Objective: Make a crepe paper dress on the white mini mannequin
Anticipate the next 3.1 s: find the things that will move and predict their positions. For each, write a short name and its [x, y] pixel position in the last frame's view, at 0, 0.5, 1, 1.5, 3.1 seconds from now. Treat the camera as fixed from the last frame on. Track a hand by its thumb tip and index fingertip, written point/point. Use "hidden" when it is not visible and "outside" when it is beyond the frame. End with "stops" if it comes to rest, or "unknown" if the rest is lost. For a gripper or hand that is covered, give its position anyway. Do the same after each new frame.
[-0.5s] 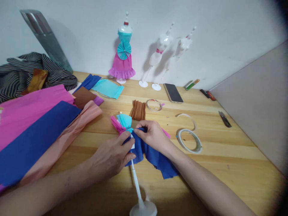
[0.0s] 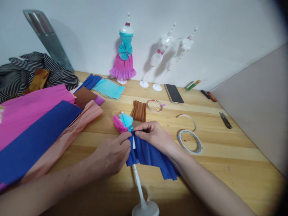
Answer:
left hand: [127, 148]/[126, 156] [124, 147]/[128, 148] [118, 150]/[134, 141] [122, 146]/[132, 143] [123, 147]/[135, 145]
right hand: [135, 133]/[132, 134] [136, 132]/[135, 128] [137, 133]/[136, 126] [135, 132]/[135, 126] [144, 136]/[144, 136]

